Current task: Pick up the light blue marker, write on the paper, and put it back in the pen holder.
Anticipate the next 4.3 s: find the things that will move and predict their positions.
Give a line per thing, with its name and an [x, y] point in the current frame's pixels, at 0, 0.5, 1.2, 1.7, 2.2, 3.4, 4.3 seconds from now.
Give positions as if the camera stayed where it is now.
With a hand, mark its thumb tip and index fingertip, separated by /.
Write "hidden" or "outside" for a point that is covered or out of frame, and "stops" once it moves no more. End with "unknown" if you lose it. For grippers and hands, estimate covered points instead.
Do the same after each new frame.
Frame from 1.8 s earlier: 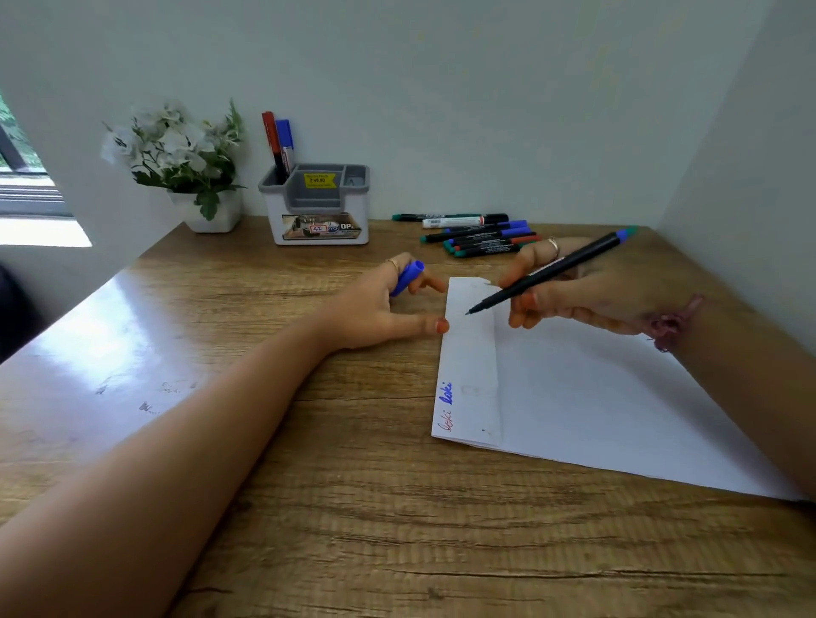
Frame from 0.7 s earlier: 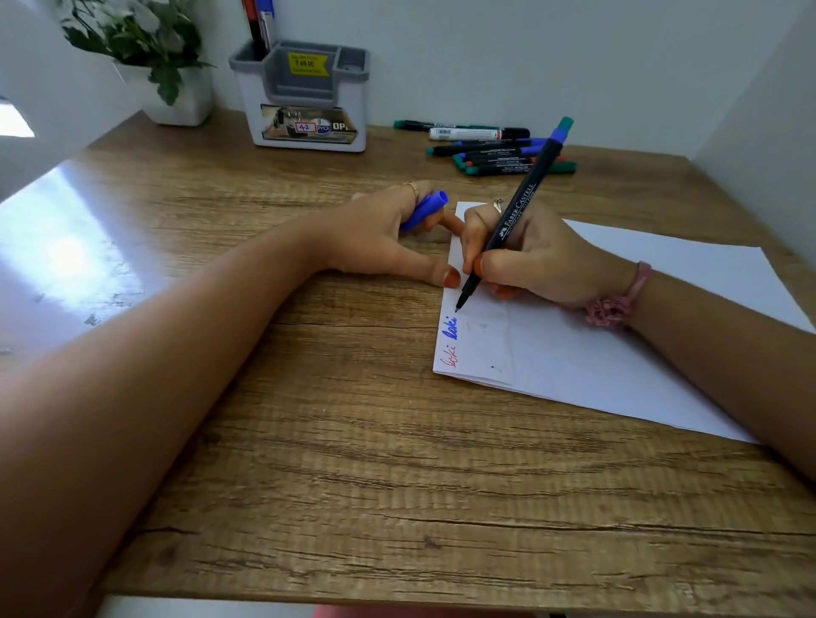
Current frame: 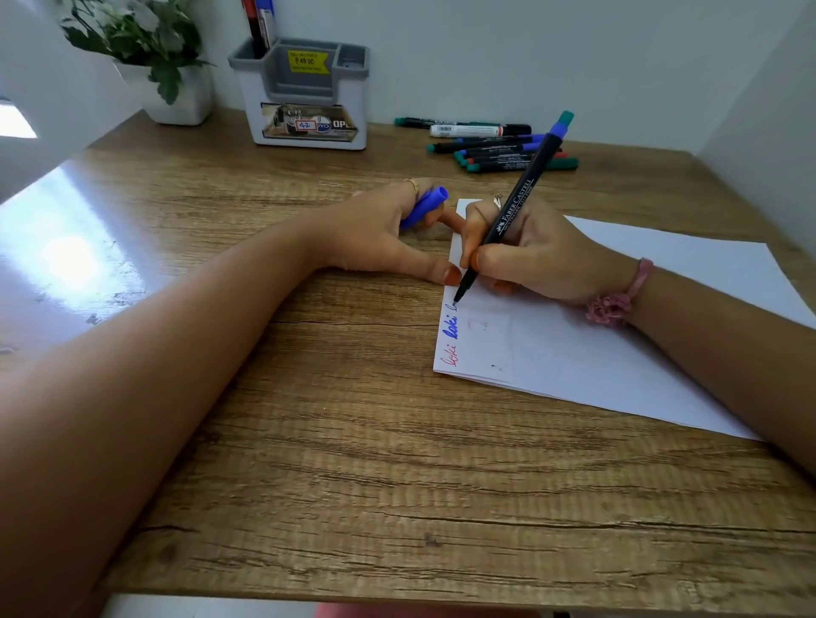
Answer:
black marker with blue trim: [514, 206] [514, 202] [520, 200] [516, 200] [592, 120] [521, 147] [445, 167]
blue marker cap: [426, 205] [425, 205] [426, 205] [426, 206] [422, 193] [438, 156] [409, 99]
left hand: [463, 271]/[444, 224] [463, 268]/[442, 222] [466, 270]/[452, 224] [466, 270]/[448, 224] [466, 251]/[462, 213] [438, 160]/[446, 145] [409, 104]/[399, 84]
right hand: [463, 258]/[464, 257] [462, 253]/[465, 252] [464, 251]/[472, 252] [464, 249]/[466, 251] [523, 152]/[527, 158] [521, 147]/[552, 135] [460, 222]/[454, 192]

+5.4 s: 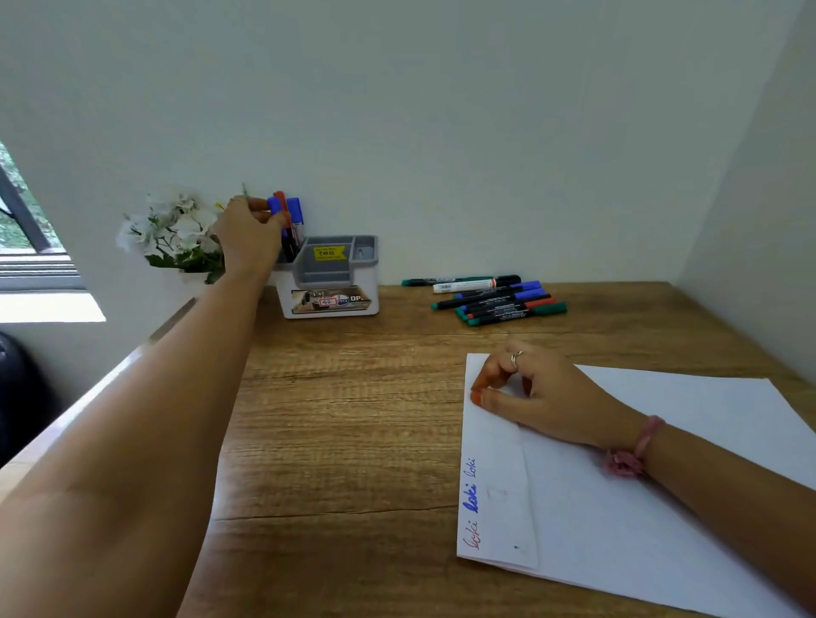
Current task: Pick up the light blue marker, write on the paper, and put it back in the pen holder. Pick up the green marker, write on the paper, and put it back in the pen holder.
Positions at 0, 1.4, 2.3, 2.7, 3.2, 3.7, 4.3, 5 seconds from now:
blue marker cap: [275, 206] [286, 220] stops
black marker with green trim: [516, 315] [523, 320] [441, 353] [550, 362] [561, 379] [567, 392] [622, 368] [515, 356]
green marker cap: [549, 308] [547, 314] [477, 362] [473, 382] [487, 379] [481, 386] [397, 350] [437, 372]
left hand: [281, 208]/[264, 202] [482, 323]/[474, 317] [394, 301]/[388, 296] [479, 365]/[467, 315] [487, 395]/[481, 390] [493, 400]/[480, 413] [447, 381]/[417, 374] [473, 430]/[452, 361]
right hand: [475, 394]/[475, 391] [476, 393]/[476, 388] [478, 376]/[529, 357] [487, 337]/[502, 363] [512, 351]/[479, 375] [521, 371]/[481, 385] [570, 347]/[532, 360] [483, 391]/[476, 390]

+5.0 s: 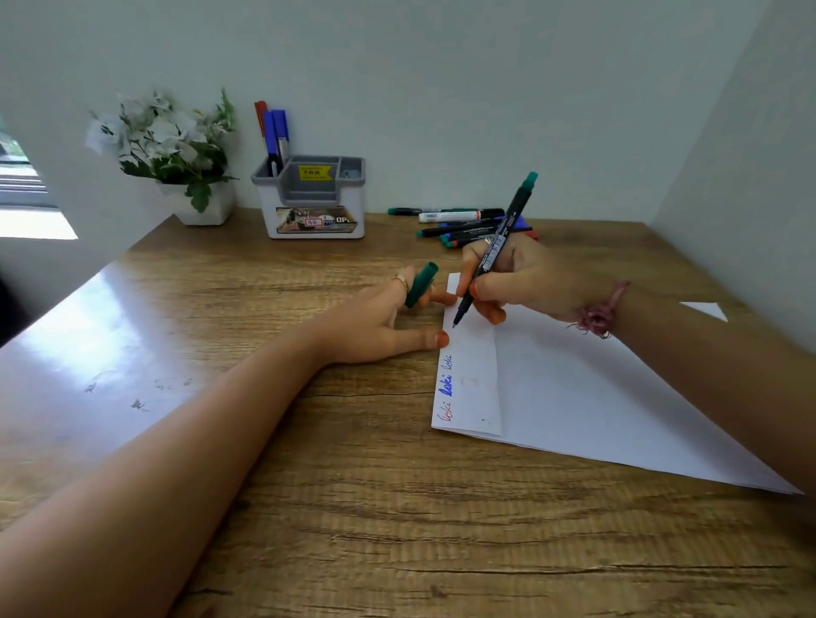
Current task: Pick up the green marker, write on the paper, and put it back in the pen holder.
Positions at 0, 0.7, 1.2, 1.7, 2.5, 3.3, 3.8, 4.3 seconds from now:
black marker with green trim: [496, 247] [487, 274] [488, 273] [489, 270] [492, 265] [523, 229] [521, 242] [509, 242]
green marker cap: [421, 284] [420, 284] [420, 284] [420, 284] [419, 285] [420, 285] [414, 253] [413, 255]
left hand: [452, 333]/[435, 275] [446, 334]/[434, 294] [448, 328]/[435, 303] [448, 327]/[433, 303] [449, 329]/[432, 306] [449, 328]/[447, 301] [417, 254]/[420, 278] [413, 259]/[416, 247]
right hand: [463, 294]/[457, 293] [459, 315]/[454, 317] [460, 314]/[454, 315] [459, 310]/[454, 312] [458, 306]/[455, 306] [483, 253]/[481, 254] [500, 240]/[486, 237] [488, 234]/[494, 241]

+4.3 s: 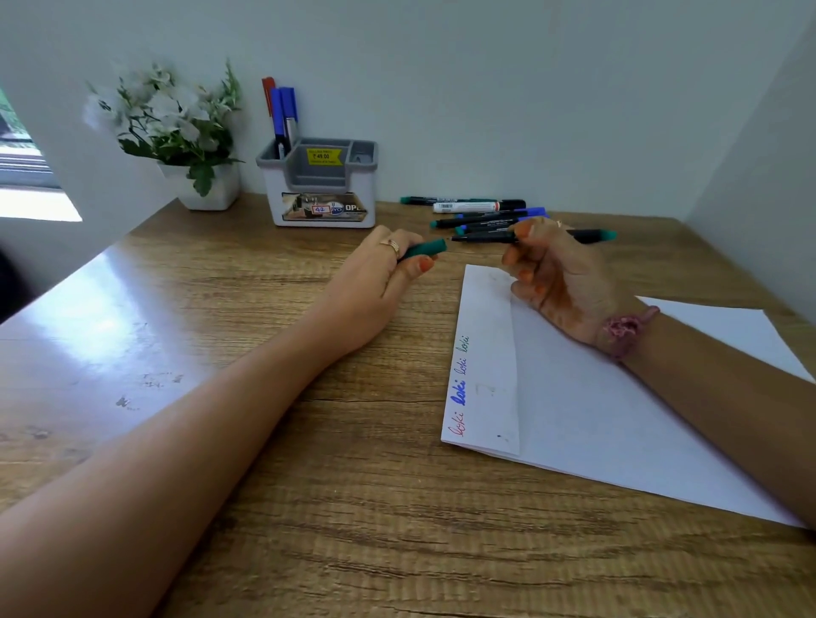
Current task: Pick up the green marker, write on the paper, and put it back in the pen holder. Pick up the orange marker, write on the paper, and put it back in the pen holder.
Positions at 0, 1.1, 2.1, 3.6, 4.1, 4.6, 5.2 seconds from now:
black marker with green trim: [534, 237] [467, 248] [393, 162] [291, 131] stops
green marker cap: [426, 248] [411, 245] [331, 146] [290, 108] stops
black marker with orange trim: [507, 231] [507, 231] [507, 231] [507, 231] [507, 231] [513, 230] [476, 207]
orange marker cap: [547, 229] [547, 229] [547, 229] [547, 229] [547, 229] [542, 228] [513, 213]
left hand: [426, 253]/[429, 239] [418, 247]/[410, 230] [345, 156]/[334, 143] [275, 74]/[252, 50] [486, 186]/[486, 181] [482, 233]/[477, 228] [444, 204]/[435, 180]
right hand: [510, 227]/[517, 235] [493, 236]/[498, 246] [470, 254]/[471, 237] [485, 270]/[477, 241] [526, 228]/[527, 211] [537, 220]/[527, 209] [515, 226]/[501, 216]

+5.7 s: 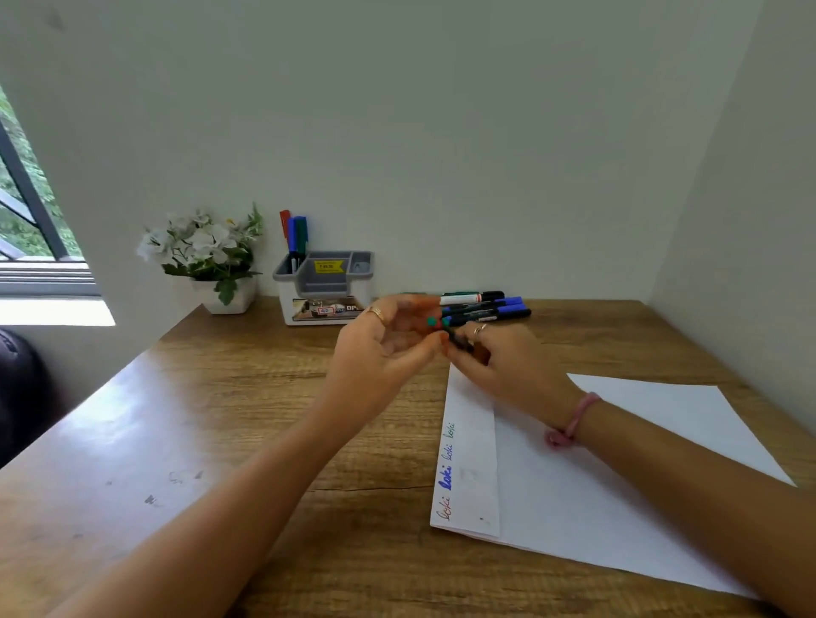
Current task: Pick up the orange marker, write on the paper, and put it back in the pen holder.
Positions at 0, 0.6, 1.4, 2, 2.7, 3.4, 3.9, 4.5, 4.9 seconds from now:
black marker with orange trim: [462, 342] [507, 322] [494, 337] [484, 327] [487, 342] [501, 330] [497, 336] [490, 341] [489, 351]
orange marker cap: [475, 324] [457, 343] [442, 355] hidden hidden [416, 369] [412, 390] stops
left hand: [446, 341]/[439, 299] [461, 349]/[453, 366] [451, 359]/[449, 371] [454, 349]/[442, 374] [468, 359]/[478, 371] [455, 395]/[437, 352] [447, 393]/[459, 379] [442, 402]/[460, 391] [439, 401]/[455, 392]
right hand: [442, 347]/[460, 360] [474, 293]/[450, 334] [447, 342]/[455, 363] [444, 332]/[436, 353] [454, 350]/[458, 365] [480, 328]/[467, 335] [479, 351]/[464, 347] [471, 362]/[464, 364] [470, 374]/[455, 381]

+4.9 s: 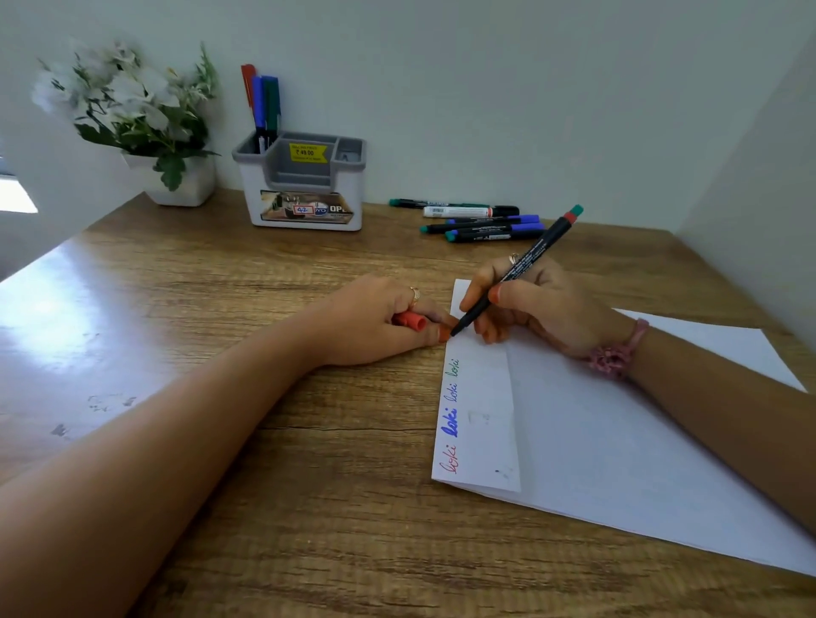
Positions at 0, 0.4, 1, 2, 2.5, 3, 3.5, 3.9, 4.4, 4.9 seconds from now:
black marker with orange trim: [518, 269] [516, 271] [514, 275] [516, 270] [518, 270] [520, 265] [526, 258] [558, 247] [527, 256] [485, 261]
orange marker cap: [409, 320] [410, 318] [412, 313] [415, 309] [415, 309] [416, 309] [416, 309] [412, 275] [413, 261] [419, 267]
left hand: [443, 328]/[463, 318] [444, 324]/[470, 316] [457, 322]/[459, 315] [463, 316]/[461, 307] [465, 317]/[457, 309] [462, 315]/[456, 307] [462, 316]/[449, 311] [447, 290]/[448, 258] [422, 257]/[429, 261] [442, 278]/[447, 257]
right hand: [486, 297]/[467, 305] [476, 311]/[466, 310] [475, 318]/[465, 321] [471, 313]/[467, 313] [476, 311]/[468, 310] [475, 305]/[468, 303] [475, 295]/[477, 296] [525, 239]/[487, 245] [505, 254]/[516, 248] [504, 253]/[470, 243]

